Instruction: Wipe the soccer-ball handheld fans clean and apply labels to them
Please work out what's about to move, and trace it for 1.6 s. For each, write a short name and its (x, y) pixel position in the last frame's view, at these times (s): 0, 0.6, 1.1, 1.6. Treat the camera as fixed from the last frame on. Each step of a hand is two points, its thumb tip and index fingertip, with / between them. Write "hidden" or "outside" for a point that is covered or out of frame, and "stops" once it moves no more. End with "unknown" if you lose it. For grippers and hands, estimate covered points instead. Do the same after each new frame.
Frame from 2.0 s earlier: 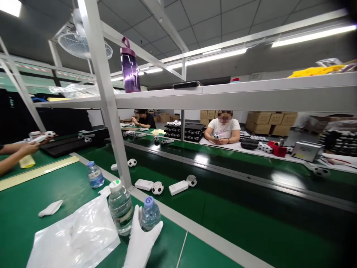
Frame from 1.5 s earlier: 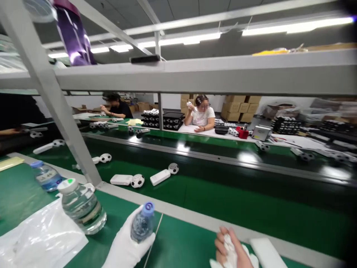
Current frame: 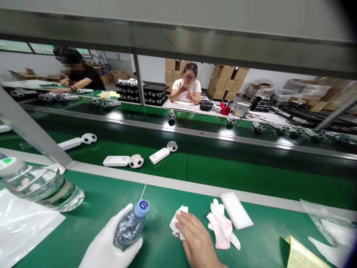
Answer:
small clear bottle with blue cap: (131, 226) (158, 231) (158, 228) (160, 226)
left hand: (136, 234)/(127, 208) (145, 244)/(156, 213) (141, 239)/(155, 209) (139, 228)/(155, 207)
right hand: (184, 235)/(173, 223) (184, 207)/(181, 204) (190, 206)/(184, 198) (191, 204)/(184, 199)

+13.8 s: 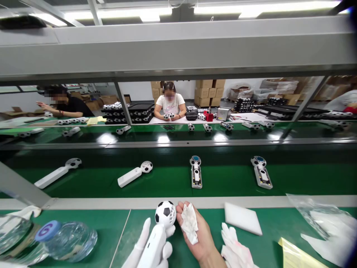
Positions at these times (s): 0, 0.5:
left hand: (160, 228)/(172, 231) (155, 215)/(171, 217)

